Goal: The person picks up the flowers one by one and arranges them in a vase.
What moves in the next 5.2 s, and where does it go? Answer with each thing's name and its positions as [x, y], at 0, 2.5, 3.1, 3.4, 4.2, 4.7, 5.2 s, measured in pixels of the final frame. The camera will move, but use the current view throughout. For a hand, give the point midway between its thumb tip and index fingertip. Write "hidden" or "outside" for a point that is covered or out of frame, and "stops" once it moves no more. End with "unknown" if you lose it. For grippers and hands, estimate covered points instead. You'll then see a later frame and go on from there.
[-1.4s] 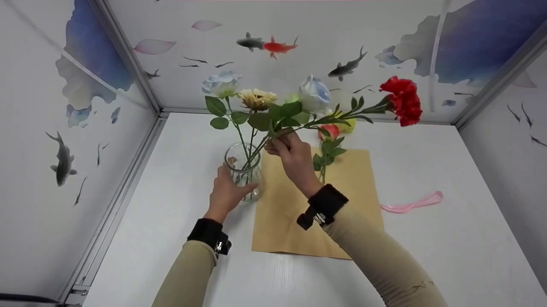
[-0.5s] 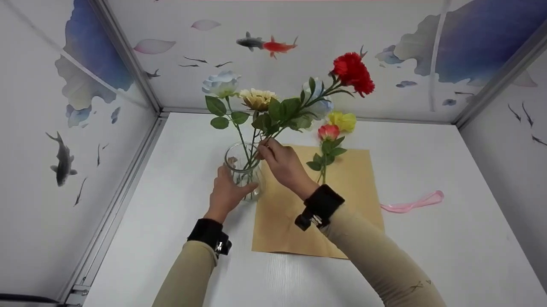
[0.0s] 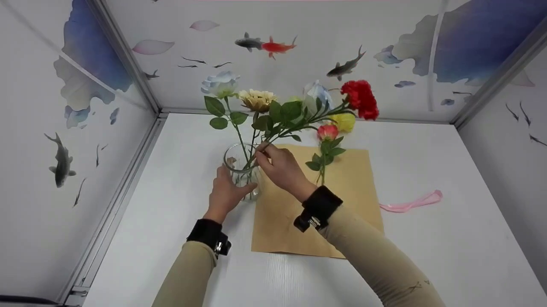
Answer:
red carnation: [349, 103] [291, 162] [304, 136] [304, 126] [305, 117] [305, 148] [303, 142]
right hand: [260, 156] [257, 174] [266, 162] [267, 156] [266, 147] [277, 159] [304, 163]

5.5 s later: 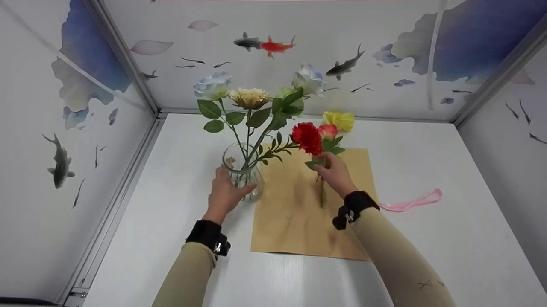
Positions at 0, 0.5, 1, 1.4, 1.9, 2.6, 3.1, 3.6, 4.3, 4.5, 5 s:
pink rose: [327, 147] [327, 147] [327, 147] [327, 147] [328, 149] [327, 149] [330, 152] [341, 157] [321, 163] stops
yellow flower with bare stem: [339, 126] [339, 126] [339, 126] [339, 126] [339, 126] [338, 126] [341, 128] [360, 138] [353, 143] stops
right hand: [318, 163] [328, 168] [333, 176] [328, 176] [327, 180] [325, 180] [328, 185] stops

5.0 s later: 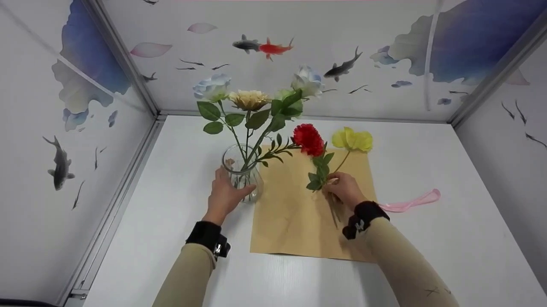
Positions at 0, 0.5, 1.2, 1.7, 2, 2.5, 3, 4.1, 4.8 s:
pink rose: [321, 166] [329, 148] [342, 140] [333, 135] [337, 129] [340, 124] [359, 127] [367, 156] [347, 167]
yellow flower with bare stem: [351, 146] [353, 146] [359, 146] [354, 144] [348, 147] [330, 150] [338, 156] stops
right hand: [328, 185] [329, 176] [330, 166] [319, 163] [320, 155] [320, 148] [321, 146] [312, 150] [300, 154]

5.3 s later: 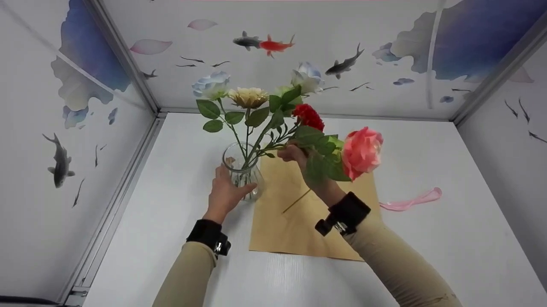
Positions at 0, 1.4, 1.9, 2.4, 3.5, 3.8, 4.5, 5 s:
pink rose: [336, 153] [308, 157] [300, 158] [291, 159] [287, 126] [280, 122] [279, 128] [281, 133]
right hand: [290, 150] [273, 161] unknown

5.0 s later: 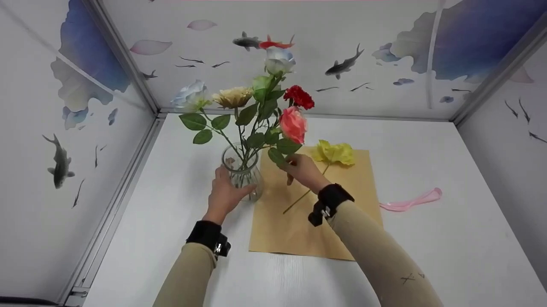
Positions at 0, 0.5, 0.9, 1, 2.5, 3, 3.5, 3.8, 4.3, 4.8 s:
yellow flower with bare stem: [332, 158] [332, 158] [332, 158] [331, 155] [335, 165] [338, 161] [336, 156] [336, 152] [343, 141] [357, 137]
right hand: [284, 167] [309, 168] [327, 170] [327, 171] [331, 184] [331, 181] [337, 173] [338, 170] [341, 159] [339, 151]

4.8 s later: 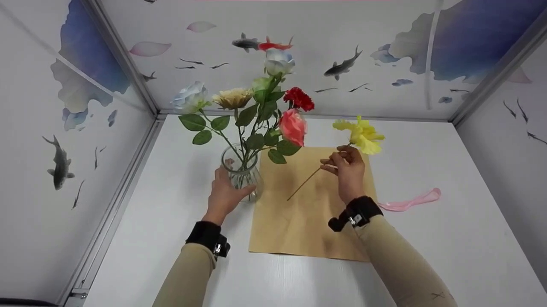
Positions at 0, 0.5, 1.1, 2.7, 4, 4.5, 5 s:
yellow flower with bare stem: [357, 139] [363, 137] [365, 133] [303, 142] [266, 164] stops
right hand: [339, 152] [339, 145] [333, 140] [294, 146] [271, 174] [283, 177] [299, 174]

